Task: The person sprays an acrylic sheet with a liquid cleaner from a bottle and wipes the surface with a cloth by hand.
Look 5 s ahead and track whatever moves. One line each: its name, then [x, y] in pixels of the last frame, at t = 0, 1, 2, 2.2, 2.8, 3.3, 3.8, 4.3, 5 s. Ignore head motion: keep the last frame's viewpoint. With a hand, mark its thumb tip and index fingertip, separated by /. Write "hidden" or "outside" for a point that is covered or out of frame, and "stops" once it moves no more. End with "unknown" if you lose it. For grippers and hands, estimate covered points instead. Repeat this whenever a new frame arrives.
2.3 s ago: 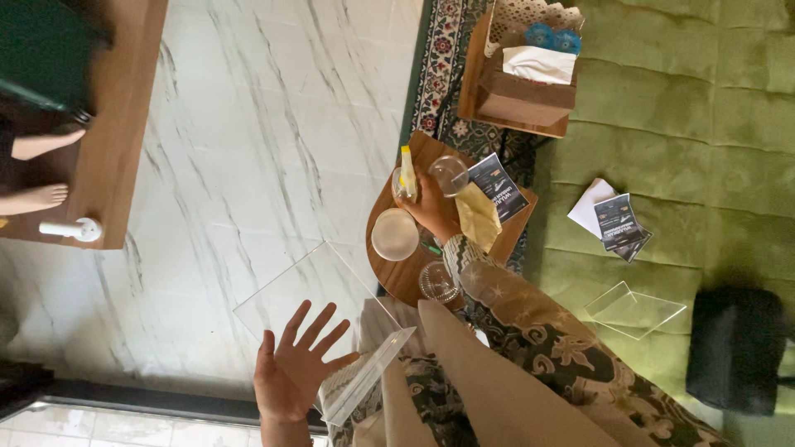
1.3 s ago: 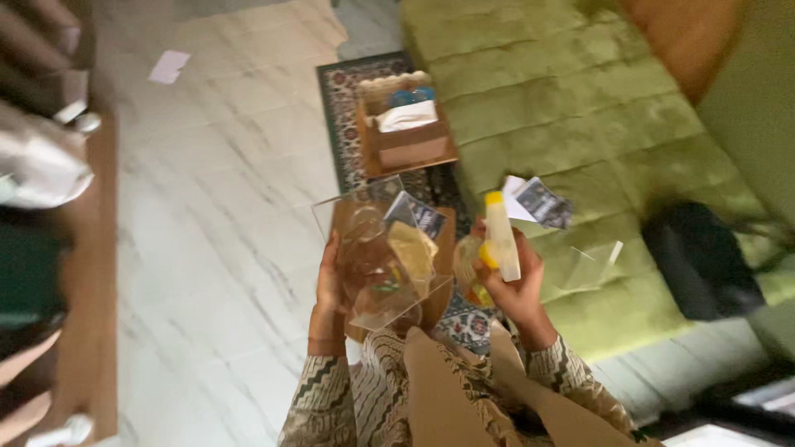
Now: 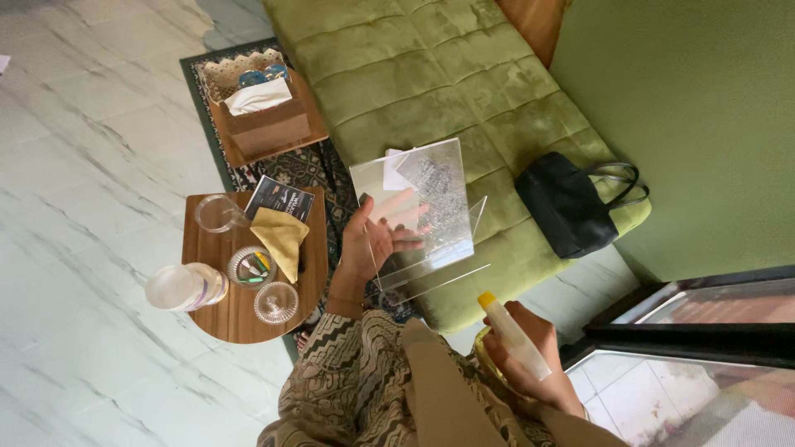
large clear acrylic sheet stand: [416, 217] [417, 202] [425, 204] [423, 202] [220, 260] [41, 399] [74, 365] [132, 304] [219, 260]
spray bottle with yellow nozzle: [507, 350] [514, 345] [496, 345] [506, 337] [407, 286] [164, 212] [175, 236] [182, 253] [182, 253]
left hand: [366, 196]/[404, 190] [370, 193]/[411, 180] [377, 210]/[384, 217] [374, 212]/[397, 193] [159, 310]/[200, 257] outside/[27, 405] outside/[62, 367] [64, 335]/[120, 301] [164, 267]/[211, 254]
right hand: [488, 337]/[488, 318] [501, 338]/[498, 313] [480, 333]/[481, 323] [484, 327]/[483, 317] [386, 273]/[379, 258] [105, 198]/[106, 186] [130, 239]/[129, 212] [207, 244]/[212, 212] [291, 236]/[301, 228]

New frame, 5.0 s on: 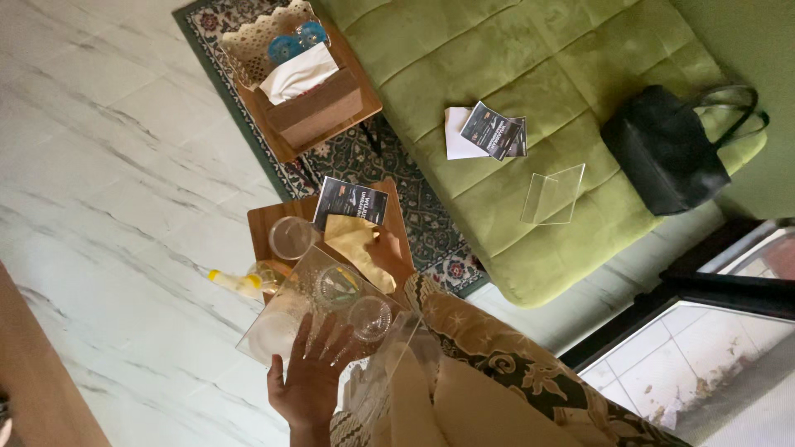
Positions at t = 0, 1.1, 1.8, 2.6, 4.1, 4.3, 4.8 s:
large clear acrylic sheet stand: [325, 325] [598, 314] [640, 365] [646, 348] [669, 359] [655, 359] [674, 369]
yellow cloth: [356, 245] [702, 311] outside [674, 360] [687, 361] [663, 361] [693, 365]
left hand: [274, 354]/[312, 315] [532, 318]/[578, 294] [582, 333]/[618, 312] [578, 341]/[614, 318] [614, 356]/[608, 352] [597, 349]/[592, 348] [592, 351]/[594, 342]
right hand: [365, 246]/[372, 232] [622, 372]/[646, 329] [743, 350]/[774, 315] [746, 271]/[769, 278] [750, 297]/[743, 290] [762, 314]/outside outside/[729, 270]

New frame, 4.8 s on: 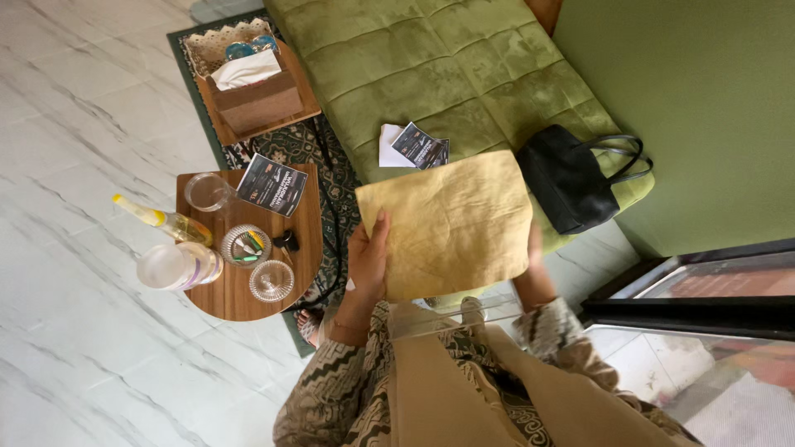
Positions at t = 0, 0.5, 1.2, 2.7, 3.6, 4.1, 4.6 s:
large clear acrylic sheet stand: [447, 242] [467, 238] [505, 220] [414, 259] [379, 232] [395, 250] [393, 256]
yellow cloth: [447, 226] [479, 226] [508, 220] [414, 250] [478, 128] [394, 236] [482, 258]
left hand: [382, 219]/[393, 221] [452, 196]/[405, 140] [530, 238]/[484, 182] [356, 247]/[410, 239] [348, 216]/[391, 193] [359, 231]/[386, 200] [374, 211]/[417, 205]
right hand: [515, 195]/[495, 176] [477, 235]/[449, 222] [465, 251]/[442, 243] [472, 195]/[455, 196] [463, 168]/[466, 144] [371, 310]/[354, 280] [575, 242]/[563, 222]

